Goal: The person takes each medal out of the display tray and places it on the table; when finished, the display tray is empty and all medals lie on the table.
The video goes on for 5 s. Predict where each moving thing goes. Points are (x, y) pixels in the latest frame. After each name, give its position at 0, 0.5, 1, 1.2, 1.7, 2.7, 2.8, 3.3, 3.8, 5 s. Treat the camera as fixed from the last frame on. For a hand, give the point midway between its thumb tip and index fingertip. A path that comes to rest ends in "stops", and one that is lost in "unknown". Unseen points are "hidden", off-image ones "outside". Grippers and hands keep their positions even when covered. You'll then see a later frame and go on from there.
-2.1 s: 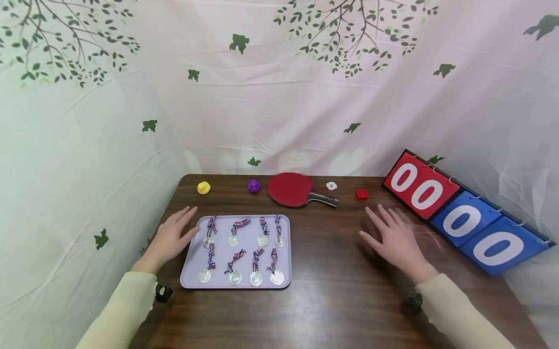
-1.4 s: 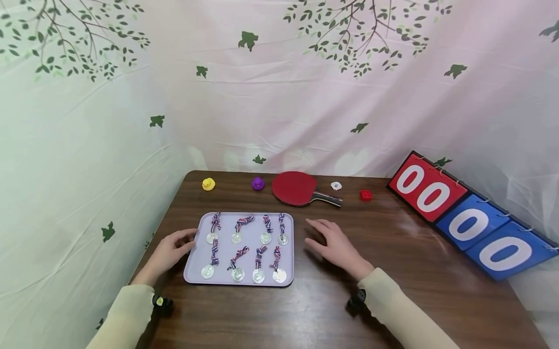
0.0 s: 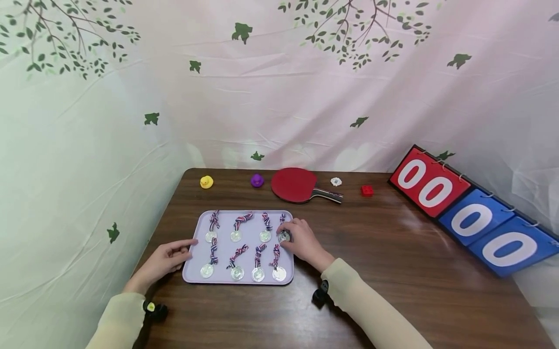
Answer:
silver medal with striped ribbon: (283, 235) (287, 234) (291, 234) (295, 233) (313, 224) (318, 228) stops
right hand: (283, 241) (286, 238) (290, 237) (295, 234) (316, 223) (321, 227) (320, 225) (284, 230) (266, 235) (270, 233)

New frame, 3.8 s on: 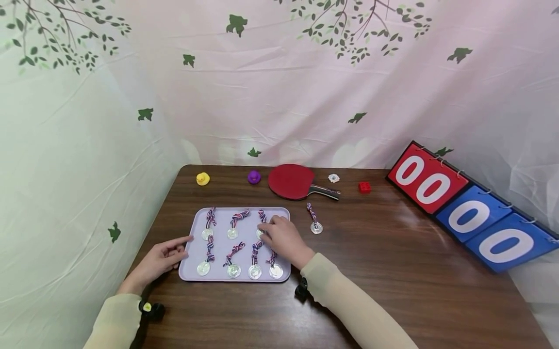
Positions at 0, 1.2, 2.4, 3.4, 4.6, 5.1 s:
silver medal with striped ribbon: (260, 232) (267, 229) (335, 225) stops
right hand: (263, 233) (267, 231) (337, 224) (323, 228) (277, 275) (275, 276)

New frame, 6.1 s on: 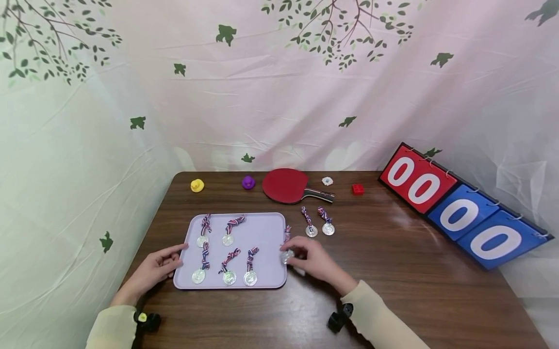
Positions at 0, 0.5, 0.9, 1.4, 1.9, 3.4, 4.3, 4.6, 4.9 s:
silver medal with striped ribbon: (286, 255) (342, 227) (350, 225) stops
silver medal with striped ribbon: (251, 276) (251, 276) (251, 276) (251, 276) (251, 276) (252, 275) (271, 258) (301, 240) (333, 229)
right hand: (289, 258) (344, 228) (353, 226) (349, 226) (293, 247) (251, 282) (273, 262) (303, 244) (336, 230)

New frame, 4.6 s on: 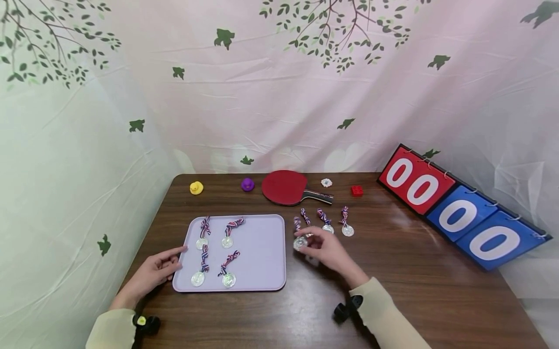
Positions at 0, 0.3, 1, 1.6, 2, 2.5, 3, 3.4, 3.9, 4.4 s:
silver medal with striped ribbon: (300, 241) (331, 230) (368, 228) stops
right hand: (302, 245) (335, 231) (373, 227) (369, 225) (323, 229) (256, 268) (227, 288) (225, 286) (227, 285) (230, 285)

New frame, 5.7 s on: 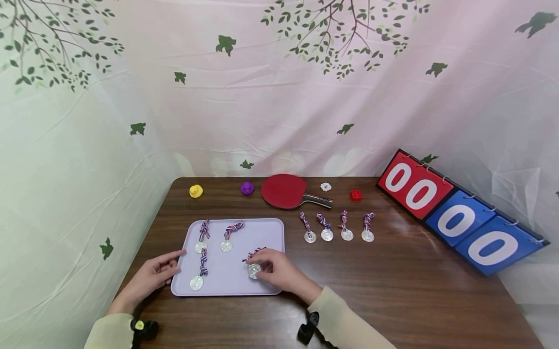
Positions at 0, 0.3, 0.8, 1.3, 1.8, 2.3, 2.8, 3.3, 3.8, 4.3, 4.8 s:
silver medal with striped ribbon: (254, 269) (277, 262) (303, 263) (303, 266) (309, 276) stops
silver medal with striped ribbon: (226, 244) (226, 244) (226, 244) (226, 244) (226, 244) (226, 244) (227, 248) (231, 251) (231, 252) (234, 251) (236, 250)
right hand: (254, 273) (278, 264) (306, 265) (305, 269) (297, 261) (252, 257) (228, 252) (232, 255) stops

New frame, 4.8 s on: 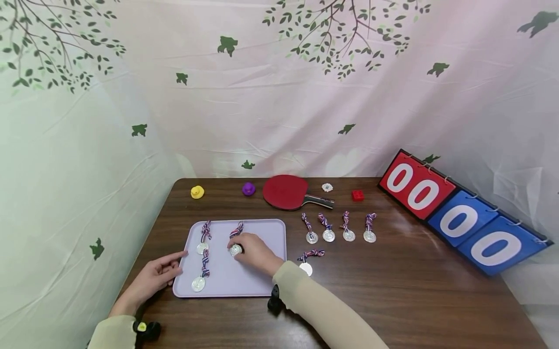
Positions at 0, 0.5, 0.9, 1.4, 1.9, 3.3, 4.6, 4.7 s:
silver medal with striped ribbon: (236, 248) (236, 248) (240, 250) (248, 252) (261, 252) (328, 264) (332, 268) (331, 269)
right hand: (234, 255) (237, 252) (241, 253) (248, 256) (263, 255) (332, 266) stops

